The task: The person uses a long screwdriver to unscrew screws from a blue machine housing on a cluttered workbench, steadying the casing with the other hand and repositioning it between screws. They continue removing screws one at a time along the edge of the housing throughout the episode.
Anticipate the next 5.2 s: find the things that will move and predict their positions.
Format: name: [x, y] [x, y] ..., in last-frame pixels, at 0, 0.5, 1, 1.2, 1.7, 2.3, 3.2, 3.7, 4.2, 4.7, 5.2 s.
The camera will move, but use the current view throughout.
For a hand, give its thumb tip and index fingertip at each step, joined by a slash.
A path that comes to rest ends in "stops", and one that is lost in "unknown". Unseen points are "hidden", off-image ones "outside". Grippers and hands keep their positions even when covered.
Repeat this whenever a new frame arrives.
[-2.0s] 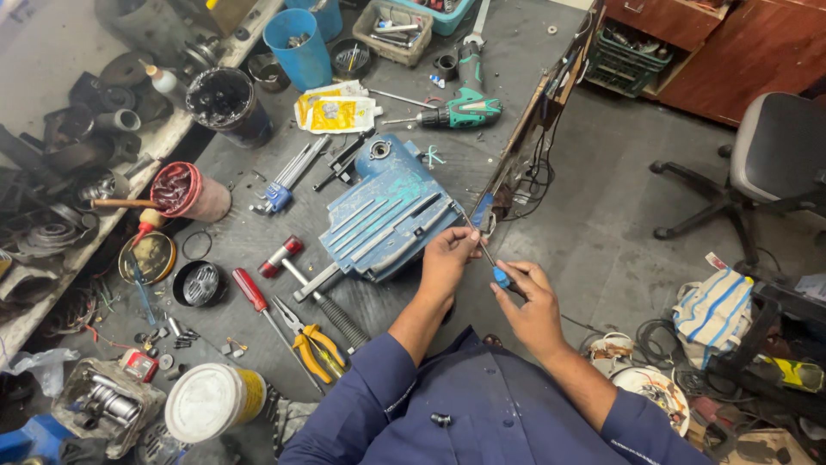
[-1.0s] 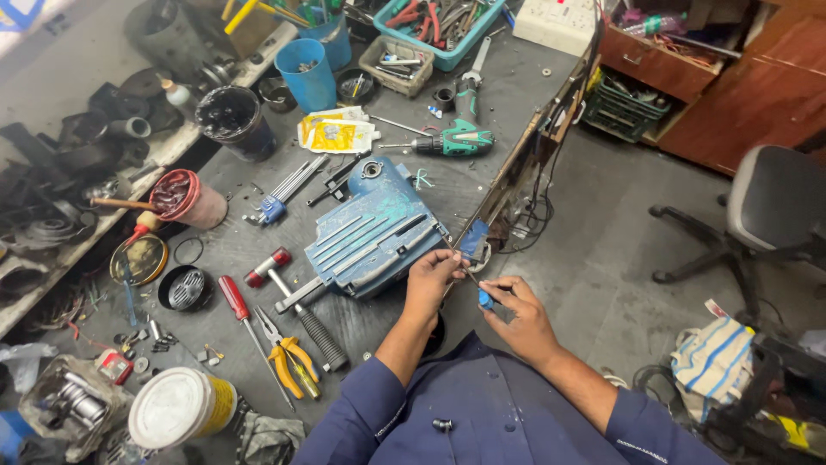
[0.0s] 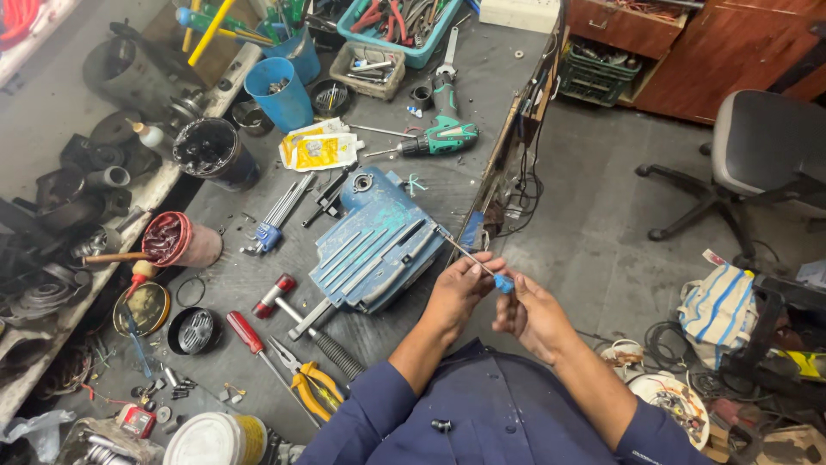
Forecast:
left hand: [478, 266]/[490, 256] [475, 266]/[480, 261] [472, 265]/[485, 258] [475, 264]/[484, 258] [479, 260]/[470, 270] [472, 265]/[477, 247] [474, 255]/[470, 260] [467, 259]/[475, 259] [471, 260]/[473, 262] [464, 257]/[472, 257] [461, 255]/[469, 255]
right hand: [519, 276]/[498, 271] [505, 288]/[496, 269] [507, 281]/[496, 272] [507, 286]/[503, 273] [496, 306]/[510, 270] [503, 286]/[495, 308] [494, 304]/[513, 260] [515, 293]/[532, 265] [508, 286]/[505, 291] [502, 298]/[509, 284] [499, 303]/[507, 285]

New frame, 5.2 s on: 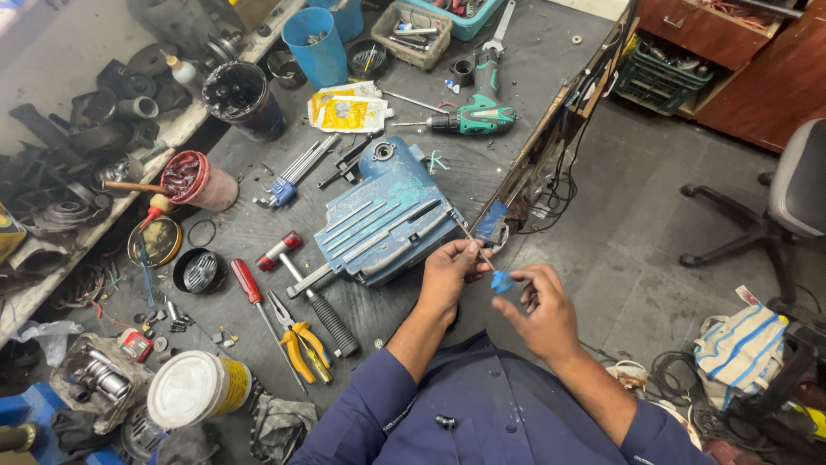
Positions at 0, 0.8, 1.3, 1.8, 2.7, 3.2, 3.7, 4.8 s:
right hand: [504, 299]/[516, 283] [499, 298]/[510, 281] [515, 292]/[532, 268] [498, 305]/[517, 280] [499, 299]/[523, 269] [508, 285]/[517, 280] [507, 274]/[518, 255] [492, 302]/[531, 254]

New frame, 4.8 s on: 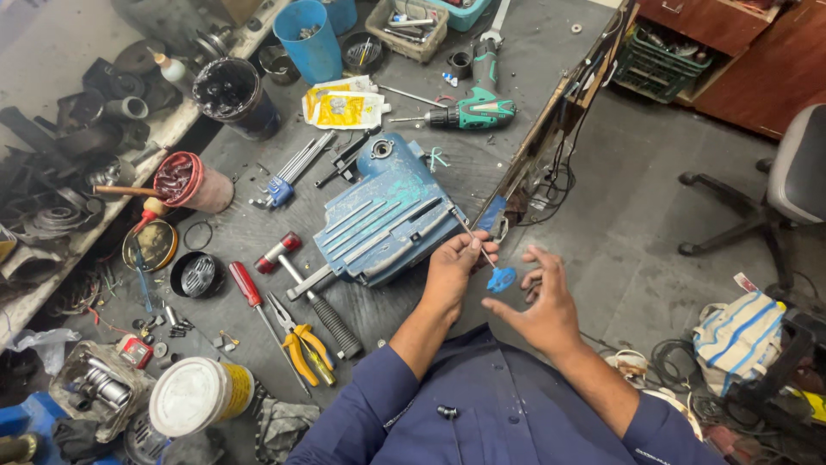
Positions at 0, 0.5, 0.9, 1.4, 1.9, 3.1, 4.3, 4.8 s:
right hand: [497, 299]/[535, 250] [503, 295]/[532, 259] [499, 296]/[539, 256] [497, 296]/[523, 265] [505, 288]/[534, 257] [493, 303]/[538, 255] [498, 286]/[522, 261] [511, 277]/[522, 263]

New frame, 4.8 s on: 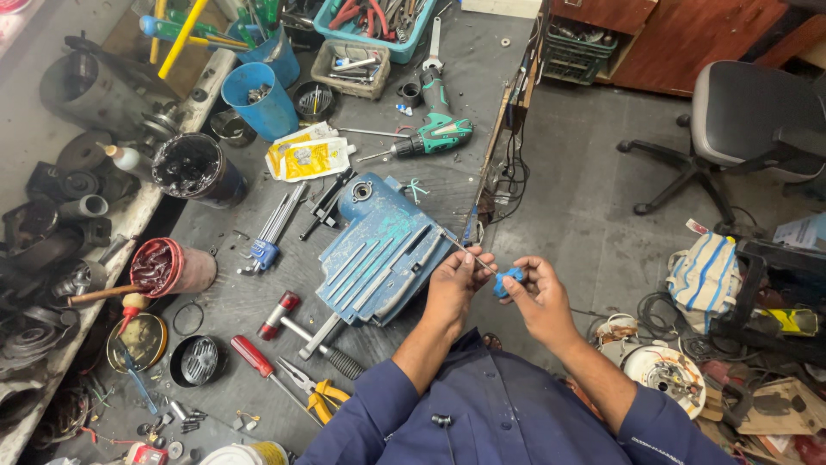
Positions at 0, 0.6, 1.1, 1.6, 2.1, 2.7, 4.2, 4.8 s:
blue T-handle screwdriver: [501, 278] [500, 278] [498, 281] [503, 318] [477, 316] [471, 316] [486, 299] [488, 297]
left hand: [469, 255]/[481, 250] [469, 256]/[480, 251] [475, 279]/[483, 273] [432, 308]/[424, 284] [435, 304]/[442, 298] [458, 309]/[471, 308] [485, 331]/[468, 315] [459, 282]/[462, 278]
right hand: [508, 281]/[513, 265] [519, 271]/[507, 266] [509, 283]/[502, 276] [513, 324]/[506, 310] [482, 326]/[478, 307] [478, 330]/[474, 304] [499, 287]/[490, 293] [508, 314]/[504, 282]

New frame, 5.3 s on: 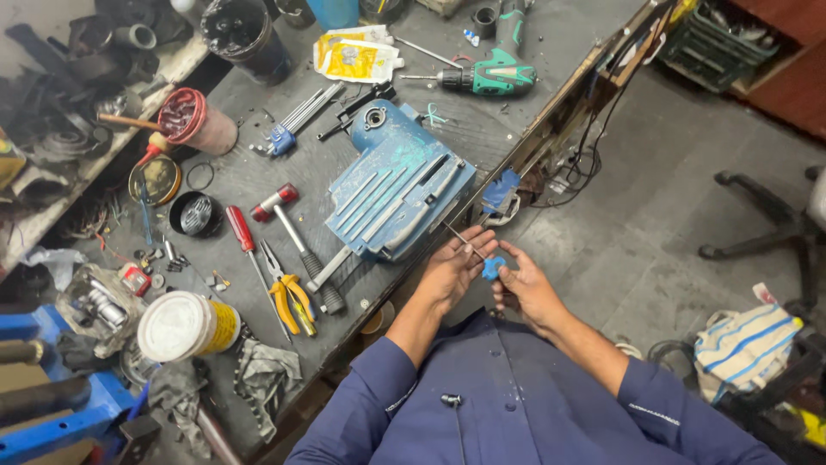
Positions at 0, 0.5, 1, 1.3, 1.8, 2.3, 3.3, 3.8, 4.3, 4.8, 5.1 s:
left hand: [467, 243]/[477, 231] [478, 241]/[472, 248] [468, 247]/[475, 236] [466, 243]/[466, 243] [461, 239]/[470, 230] [467, 245]/[473, 240] [460, 237]/[467, 238] stops
right hand: [501, 270]/[500, 248] [496, 284]/[505, 256] [503, 266]/[501, 245] [513, 265]/[520, 232] [491, 281]/[508, 239] [483, 296]/[514, 232] [495, 256]/[505, 226] [492, 262]/[505, 226] [491, 286]/[513, 233] [491, 288]/[504, 244] [490, 266]/[504, 226]

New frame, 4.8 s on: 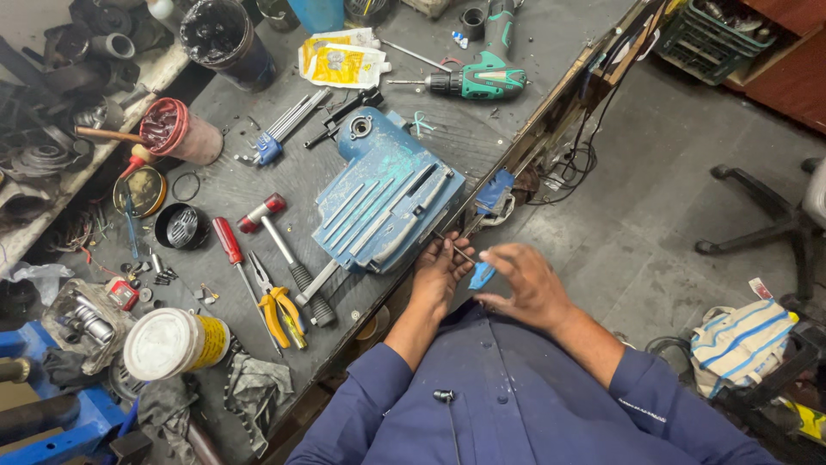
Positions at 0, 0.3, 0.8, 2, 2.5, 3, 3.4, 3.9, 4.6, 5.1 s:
right hand: [484, 296]/[496, 253] [483, 273]/[497, 231] [477, 299]/[491, 242] [479, 287]/[490, 247] [475, 278]/[489, 236] [475, 275]/[487, 238] [478, 288]/[482, 247] [481, 294]/[477, 254] [477, 269]/[491, 236] [477, 271]/[489, 238]

